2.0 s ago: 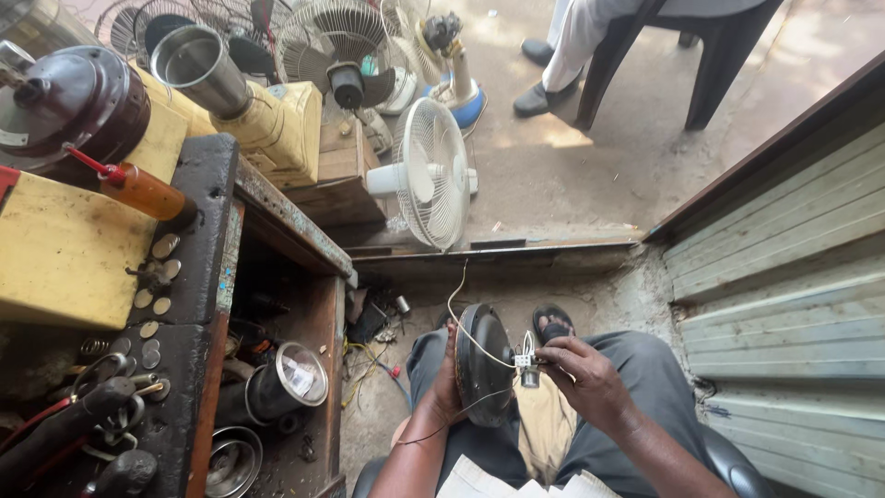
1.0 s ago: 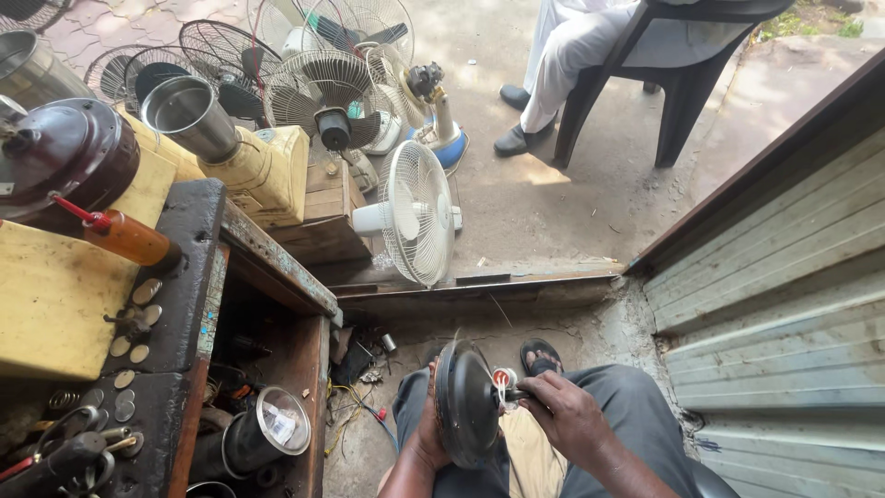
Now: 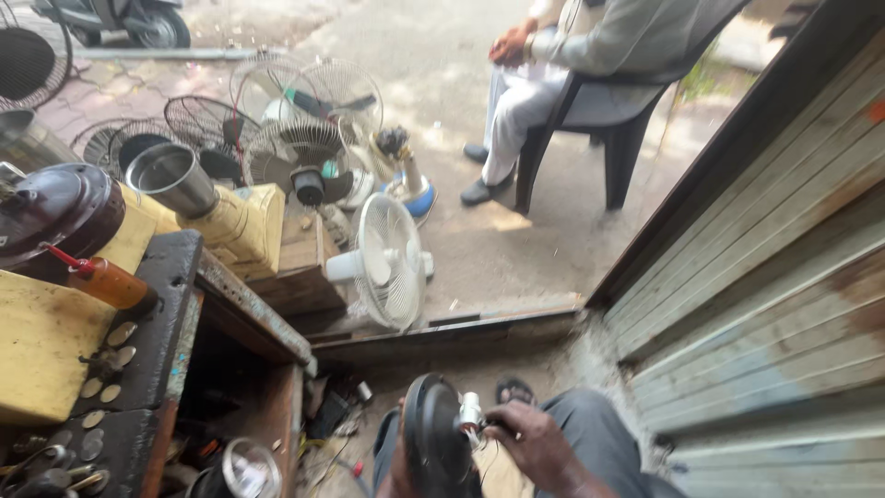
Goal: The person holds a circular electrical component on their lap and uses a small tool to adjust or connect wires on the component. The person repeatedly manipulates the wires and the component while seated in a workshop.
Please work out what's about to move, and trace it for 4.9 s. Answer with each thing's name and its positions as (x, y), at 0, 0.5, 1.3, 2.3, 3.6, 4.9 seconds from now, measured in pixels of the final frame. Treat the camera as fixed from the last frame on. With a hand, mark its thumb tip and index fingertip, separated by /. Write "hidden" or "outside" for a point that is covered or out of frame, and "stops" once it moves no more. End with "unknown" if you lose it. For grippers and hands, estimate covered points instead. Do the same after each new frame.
round black fan motor with white capacitor and wires: (438, 436) (474, 443) (494, 422) (485, 416) (474, 414) (473, 412)
left hand: (395, 398)/(453, 402) (413, 407)/(474, 416) (455, 382)/(514, 399) (442, 377)/(501, 401) (432, 377)/(494, 398) (437, 374)/(485, 390)
right hand: (486, 433)/(490, 422) (530, 430)/(531, 421) (552, 413)/(551, 422) (536, 409)/(537, 408) (523, 416)/(523, 400) (527, 419)/(529, 403)

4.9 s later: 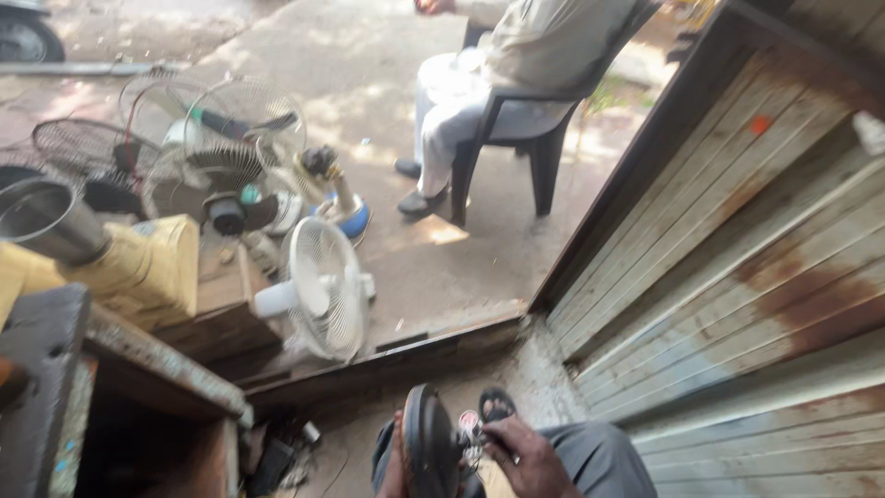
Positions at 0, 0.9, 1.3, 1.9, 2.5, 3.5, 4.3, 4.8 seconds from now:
round black fan motor with white capacitor and wires: (431, 444) (435, 454) (436, 453) (438, 454) (433, 449) (417, 455) (397, 453) (395, 456)
left hand: (391, 407)/(444, 417) (391, 418)/(452, 437) (392, 416)/(454, 436) (395, 417)/(458, 432) (396, 413)/(454, 433) (379, 426)/(424, 422) (349, 431)/(404, 425) (349, 437)/(403, 429)
right hand: (486, 446)/(487, 429) (488, 450)/(484, 431) (485, 449)/(483, 433) (491, 437)/(495, 442) (486, 439)/(486, 429) (466, 442)/(468, 433) (450, 451)/(446, 425) (445, 455)/(442, 431)

